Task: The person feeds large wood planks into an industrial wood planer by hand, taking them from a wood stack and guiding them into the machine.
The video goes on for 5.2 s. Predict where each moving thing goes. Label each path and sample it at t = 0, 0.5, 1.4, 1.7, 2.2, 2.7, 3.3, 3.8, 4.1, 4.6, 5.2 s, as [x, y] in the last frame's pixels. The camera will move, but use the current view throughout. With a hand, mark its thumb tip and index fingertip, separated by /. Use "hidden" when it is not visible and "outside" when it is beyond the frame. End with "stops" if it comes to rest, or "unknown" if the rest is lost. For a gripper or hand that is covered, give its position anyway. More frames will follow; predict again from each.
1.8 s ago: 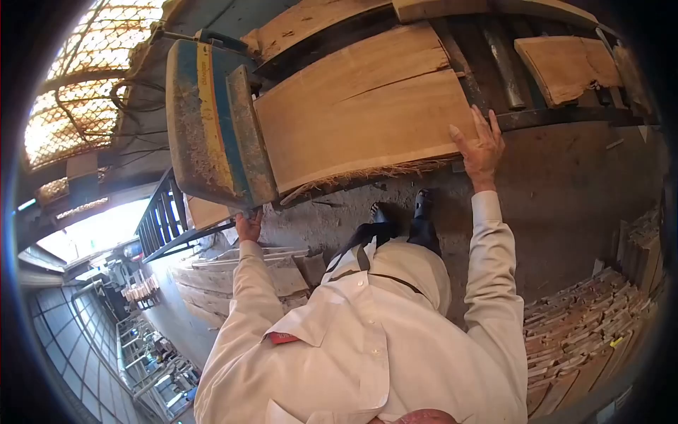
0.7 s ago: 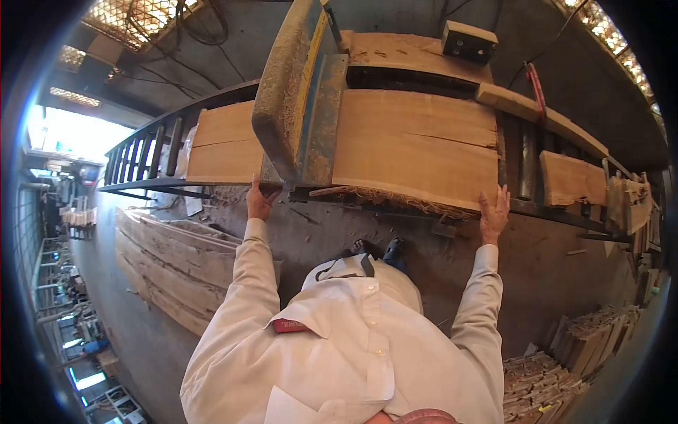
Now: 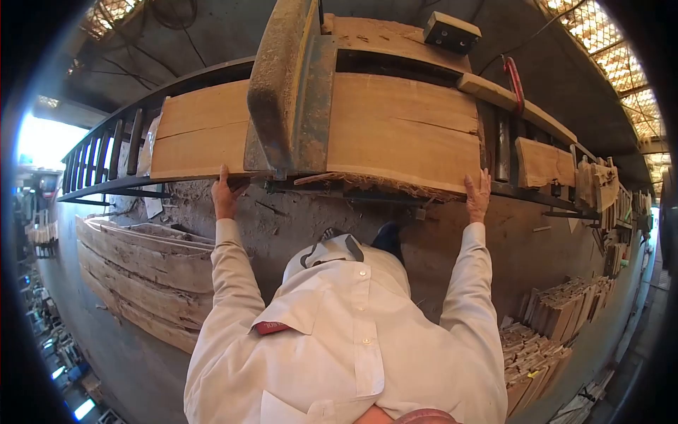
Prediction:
cracked wood slab with ragged bark edge: [408, 132] [413, 130] [408, 133] [416, 135] [416, 135] [408, 134] [424, 168] [441, 191] [485, 207] [536, 179] [525, 171]
smooth wood slab with long center crack: [207, 131] [216, 128] [216, 128] [215, 129] [214, 131] [201, 139] [206, 134] [207, 138] [206, 144] [227, 161] [224, 156]
thin wood offcut with white plastic label: [149, 143] [149, 143] [149, 143] [149, 143] [149, 143] [149, 143] [149, 143] hidden hidden hidden [162, 156]
left hand: [223, 168]/[232, 170] [221, 166]/[229, 167] [220, 166]/[232, 168] [223, 167]/[233, 168] [227, 169]/[232, 166] [219, 167]/[229, 171] [231, 170]/[227, 164] [217, 166]/[228, 165] [219, 169]/[228, 165] [247, 180]/[257, 176] [258, 181]/[263, 179]
right hand: [467, 176]/[480, 167] [469, 177]/[481, 169] [470, 177]/[480, 171] [487, 204]/[488, 201] [433, 193]/[417, 201] [425, 173]/[413, 170] [461, 210]/[454, 200] [467, 222]/[465, 212] [503, 238]/[500, 231] [553, 219]/[549, 212] [532, 208]/[536, 204]

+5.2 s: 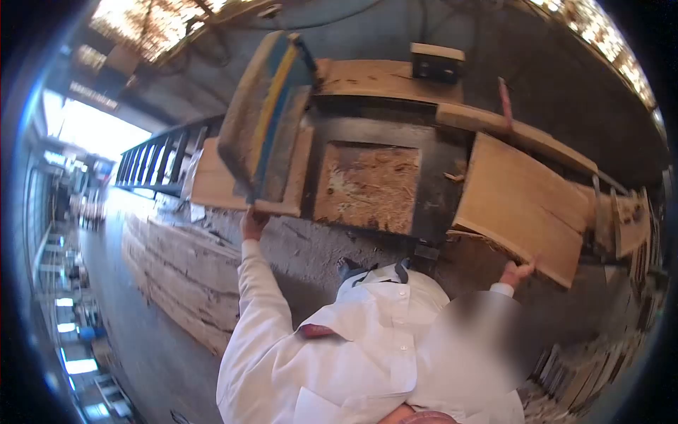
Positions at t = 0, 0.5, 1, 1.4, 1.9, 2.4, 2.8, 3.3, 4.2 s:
smooth wood slab with long center crack: [228, 182] [261, 198] [261, 198] [315, 184] [349, 187] [382, 168] [376, 165] [381, 163] [383, 161]
thin wood offcut with white plastic label: [192, 175] [198, 179] [201, 193] [223, 196] [245, 209] hidden hidden hidden hidden
left hand: [250, 204]/[258, 203] [258, 214]/[266, 215] [271, 216]/[278, 214] [321, 227]/[329, 225] [316, 227]/[322, 224] [344, 202]/[349, 200] [343, 194]/[349, 192] [343, 195]/[349, 195] [340, 196]/[343, 194]
right hand: [527, 252]/[536, 248] [538, 255]/[538, 254] [503, 264]/[489, 250] [395, 222]/[387, 222] [423, 236]/[420, 233] [429, 234]/[441, 216] [432, 222]/[441, 191] [437, 220]/[442, 191] [439, 216]/[443, 191]

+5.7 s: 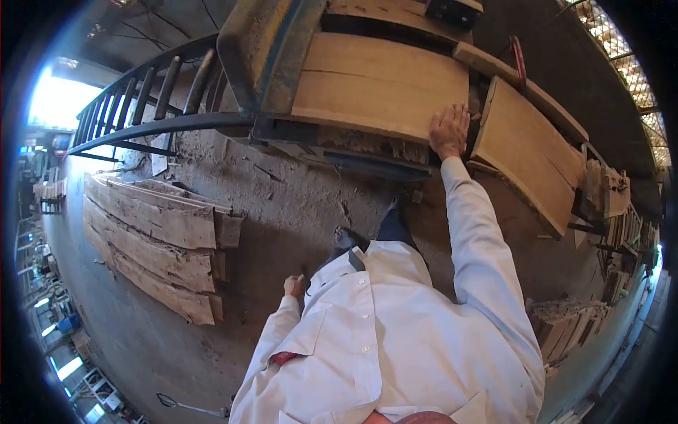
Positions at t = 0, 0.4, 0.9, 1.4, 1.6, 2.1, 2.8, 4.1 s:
smooth wood slab with long center crack: [376, 87] [384, 86] [386, 84] [386, 86] [387, 87] [403, 88] [393, 87] [350, 163]
left hand: [302, 273]/[302, 278] [307, 244]/[307, 249] [308, 247]/[308, 254] [303, 251]/[306, 257] [305, 248]/[305, 252] [341, 164]/[341, 164] [362, 119]/[362, 122] [347, 204]/[353, 200]
right hand: [438, 112]/[454, 101] [440, 113]/[457, 103] [440, 113]/[456, 102] [440, 112]/[454, 103] [439, 113]/[455, 102] [444, 114]/[461, 106] [507, 194]/[497, 192] [478, 203]/[465, 190]

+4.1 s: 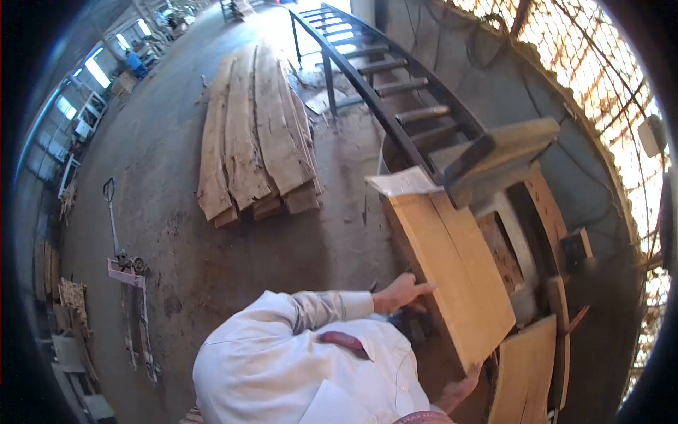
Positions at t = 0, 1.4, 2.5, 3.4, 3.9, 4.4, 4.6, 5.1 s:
smooth wood slab with long center crack: [453, 270] [470, 260] [462, 261] [465, 267] [479, 285] [482, 300] [476, 299] [470, 326]
thin wood offcut with white plastic label: [405, 182] [425, 177] [381, 233] [382, 173] hidden hidden hidden hidden
left hand: [435, 286]/[433, 289] [430, 197]/[431, 186] [367, 242]/[371, 237] [371, 184]/[372, 186] [418, 251]/[427, 257] [425, 254]/[428, 256] [421, 257]/[425, 258] [407, 279]/[414, 279]
right hand: [480, 364]/[478, 353] [469, 303]/[475, 272] [461, 303]/[467, 274] [460, 302]/[467, 278] [450, 300]/[461, 287] [496, 363]/[500, 366] [486, 354]/[476, 354] [479, 378]/[476, 374]

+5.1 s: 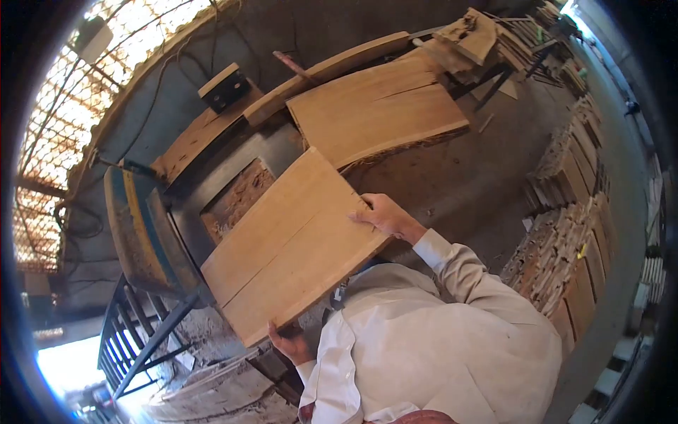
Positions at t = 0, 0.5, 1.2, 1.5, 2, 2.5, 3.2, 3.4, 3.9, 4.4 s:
cracked wood slab with ragged bark edge: [379, 111] [379, 111] [410, 74] [421, 62] [439, 82] [483, 99] [567, 130] [573, 128] [577, 101] [573, 70]
smooth wood slab with long center crack: [295, 246] [364, 169] [392, 112] [390, 113] [403, 139] [473, 141] [549, 148] [556, 143] [559, 108] [559, 75]
left hand: [269, 325]/[271, 312] [332, 240]/[335, 233] [297, 166]/[286, 162] [317, 132]/[308, 138] [322, 142]/[316, 150] [446, 109]/[434, 116] [564, 103]/[556, 105] [563, 99]/[557, 98] [564, 73]/[558, 70] [563, 48]/[557, 46]
right hand: [351, 216]/[353, 210] [451, 149]/[446, 149] [452, 99]/[447, 108] [448, 83]/[437, 97] [470, 125]/[463, 134] [533, 164]/[519, 163] [568, 199]/[561, 194] [582, 189]/[575, 188] [588, 150]/[581, 150] [584, 109]/[578, 109]

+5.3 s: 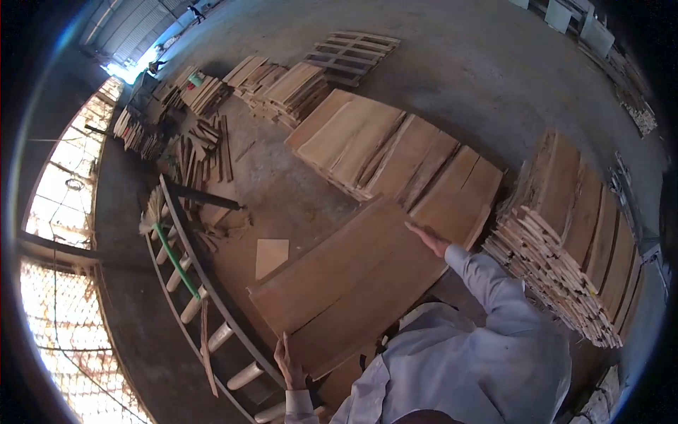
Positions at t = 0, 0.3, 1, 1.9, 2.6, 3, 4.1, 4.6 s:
smooth wood slab with long center crack: [344, 288] [378, 184] [415, 167] hidden hidden hidden hidden hidden
left hand: [283, 338]/[293, 335] [338, 244]/[345, 244] [401, 310]/[399, 309] [524, 344]/[518, 343] [563, 368]/[561, 362] [580, 377]/[577, 374] [589, 400]/[589, 398] [594, 399]/[593, 396]
right hand: [409, 223]/[409, 225] [428, 126]/[439, 111] [484, 359]/[483, 363] [493, 423]/[484, 423] [494, 423]/[485, 423] outside outside outside

